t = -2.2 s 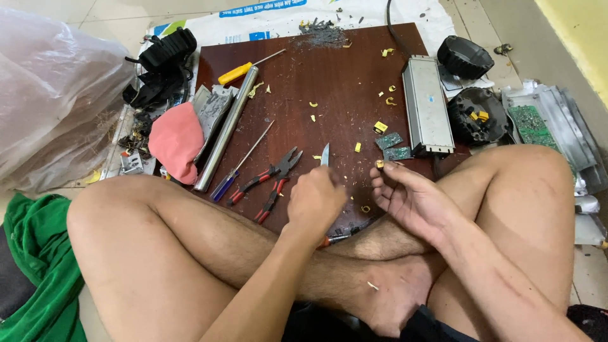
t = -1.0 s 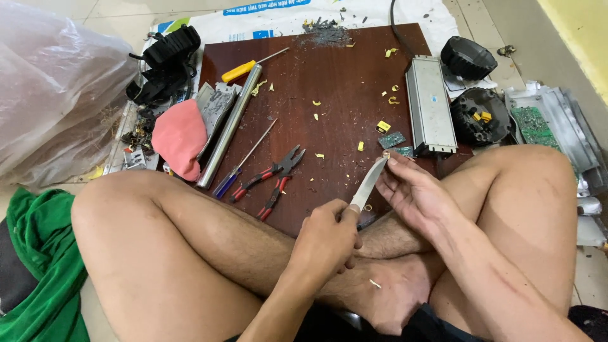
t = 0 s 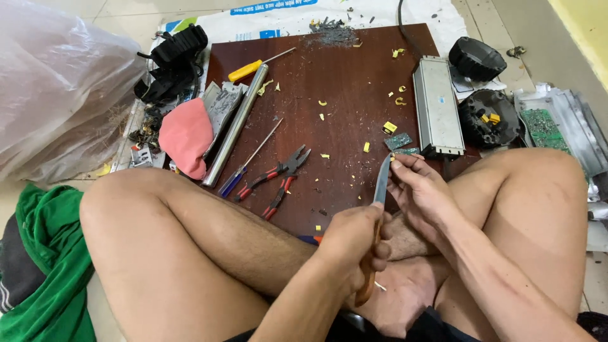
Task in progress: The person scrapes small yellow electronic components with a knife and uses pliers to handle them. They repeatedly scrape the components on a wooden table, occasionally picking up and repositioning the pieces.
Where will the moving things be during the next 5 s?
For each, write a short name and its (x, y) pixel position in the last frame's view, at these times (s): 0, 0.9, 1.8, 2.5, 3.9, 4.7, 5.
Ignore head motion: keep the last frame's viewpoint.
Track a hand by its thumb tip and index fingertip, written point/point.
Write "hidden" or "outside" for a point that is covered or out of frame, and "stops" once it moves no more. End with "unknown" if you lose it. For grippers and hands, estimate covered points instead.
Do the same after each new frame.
wooden-handled knife: (376, 217) (328, 185) (310, 188) stops
small yellow ring component: (392, 157) (342, 116) hidden hidden (351, 194) (368, 180) (362, 185)
left hand: (380, 216)/(386, 218) (331, 186)/(335, 199) (281, 160)/(286, 147) (346, 209)/(345, 202) (355, 202)/(349, 191) (342, 188)/(342, 180) (350, 206)/(350, 192)
right hand: (395, 164)/(396, 157) (390, 158)/(389, 157) (319, 217)/(318, 221) (351, 206)/(349, 207) (354, 192)/(352, 194) (368, 177)/(373, 181) (363, 182)/(366, 185)

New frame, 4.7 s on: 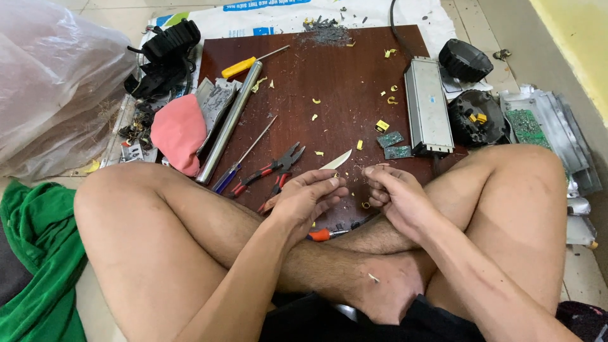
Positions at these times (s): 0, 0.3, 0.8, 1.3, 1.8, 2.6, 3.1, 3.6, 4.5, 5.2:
small yellow ring component: (364, 172) (358, 177) (356, 179) (355, 181) (354, 182) (346, 189) (342, 191) (342, 188) (358, 185) (363, 176)
left hand: (339, 180)/(338, 173) (346, 197)/(345, 185) (317, 173)/(319, 174) (154, 115)/(154, 108) (348, 188)/(346, 177) (342, 190)/(345, 192) (342, 189)/(346, 197) (337, 186)/(344, 192) (324, 178)/(333, 180) (307, 172)/(311, 175)
right hand: (364, 170)/(369, 173) (359, 174)/(362, 177) (362, 183)/(352, 175) (364, 182)/(361, 166) (359, 181)/(361, 169) (350, 190)/(349, 178) (345, 192)/(341, 184) (344, 188)/(343, 189) (358, 184)/(355, 178) (363, 177)/(364, 166)

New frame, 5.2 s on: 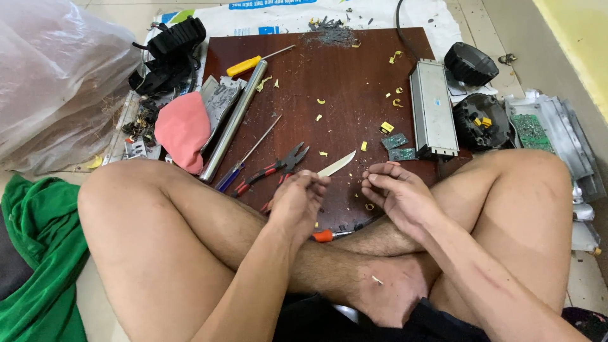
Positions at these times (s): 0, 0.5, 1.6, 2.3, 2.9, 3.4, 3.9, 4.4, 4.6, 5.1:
small yellow ring component: (367, 178) (380, 166) (368, 172) (369, 173) (373, 166) (365, 170) (364, 172) (358, 184) (353, 187) (355, 190)
left hand: (310, 172)/(314, 176) (267, 162)/(270, 163) (361, 177)/(367, 173) (308, 149)/(314, 150) (268, 139)/(268, 138) (79, 100)/(77, 94) (113, 132)/(115, 123) (347, 175)/(357, 168) (347, 185)/(356, 179) (346, 191)/(347, 195)
right hand: (367, 178)/(368, 168) (380, 169)/(386, 160) (370, 170)/(370, 170) (372, 171)/(371, 169) (377, 167)/(374, 158) (372, 174)/(368, 164) (370, 177)/(365, 166) (361, 184)/(365, 173) (357, 189)/(363, 176) (353, 192)/(359, 184)

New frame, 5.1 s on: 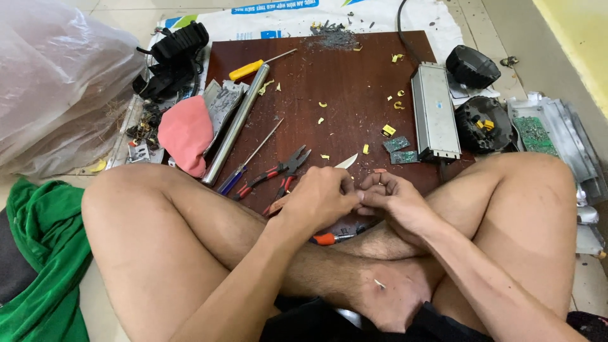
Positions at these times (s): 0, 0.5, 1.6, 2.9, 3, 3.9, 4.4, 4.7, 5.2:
small yellow ring component: (358, 193) (365, 182) (370, 189) (362, 196) (361, 197) (367, 192) (356, 201) (357, 199) (374, 185)
left hand: (350, 194)/(350, 198) (355, 189)/(361, 179) (364, 190)/(364, 188) (358, 198)/(359, 200) (358, 200)/(360, 201) (357, 191)/(361, 201) (353, 200)/(354, 204) (348, 198)/(349, 195) (354, 191)/(355, 192)
right hand: (356, 196)/(362, 187) (370, 181)/(372, 174) (366, 184)/(360, 188) (362, 200)/(363, 205) (363, 200)/(363, 205) (369, 190)/(366, 192) (357, 200)/(356, 198) (357, 200)/(356, 201) (372, 183)/(369, 184)

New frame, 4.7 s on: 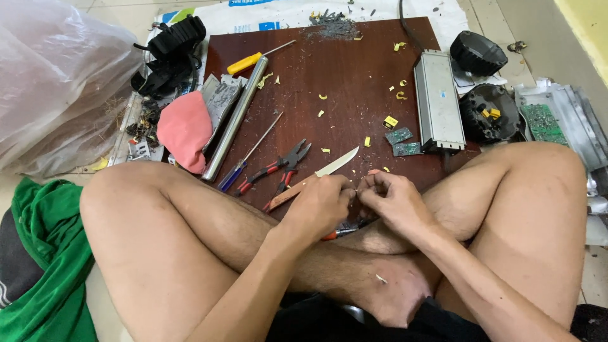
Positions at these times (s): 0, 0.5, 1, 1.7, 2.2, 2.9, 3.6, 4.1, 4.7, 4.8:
small yellow ring component: (357, 193) (374, 178) (386, 168) (354, 185) (362, 181) (353, 185) (358, 178) hidden hidden hidden
left hand: (348, 192)/(349, 189) (353, 185)/(355, 186) (342, 182)/(344, 183) (353, 188)/(356, 193) (344, 176)/(349, 183) (350, 176)/(355, 191) (351, 186)/(348, 174) (355, 205)/(369, 187) (217, 128)/(224, 128) (163, 124)/(163, 111)
right hand: (357, 193)/(356, 195) (372, 176)/(369, 177) (385, 169)/(386, 170) (359, 186)/(355, 183) (361, 180)/(358, 178) (358, 187)/(356, 179) (368, 174)/(369, 166) (358, 196)/(355, 193) (367, 180)/(351, 167) (367, 175)/(355, 162)

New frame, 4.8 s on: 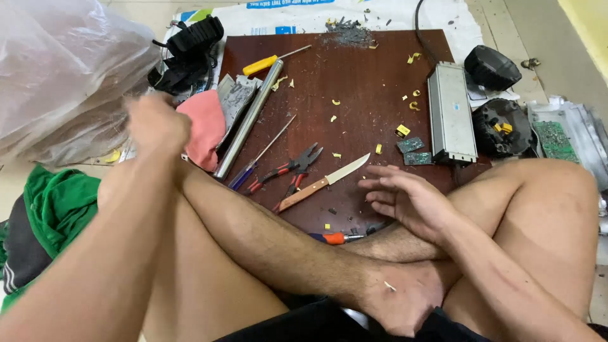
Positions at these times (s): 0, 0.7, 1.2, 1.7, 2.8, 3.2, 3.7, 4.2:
wooden-handled knife: (325, 181) (339, 174) (296, 147) (265, 129) (388, 170) (400, 171) (336, 191) (336, 191)
red and black pliers: (290, 172) (290, 172) (290, 172) (290, 172) (290, 172) (290, 172) (306, 162) (319, 162)
small yellow ring component: (328, 226) (328, 226) (328, 226) hidden (394, 168) (400, 170) (394, 170) (388, 170)
left hand: (181, 121)/(181, 108) (324, 193)/(325, 183) (305, 155)/(309, 150) (271, 120)/(274, 126) (384, 173)/(386, 165) (393, 173)/(399, 159) (303, 179)/(291, 165) (314, 170)/(301, 160)
right hand: (380, 183)/(367, 169) (384, 187)/(383, 181) (335, 219)/(335, 210) (341, 194)/(344, 190) (401, 166)/(396, 160) (406, 167)/(401, 160) (396, 171)/(392, 165) (392, 172)/(389, 165)

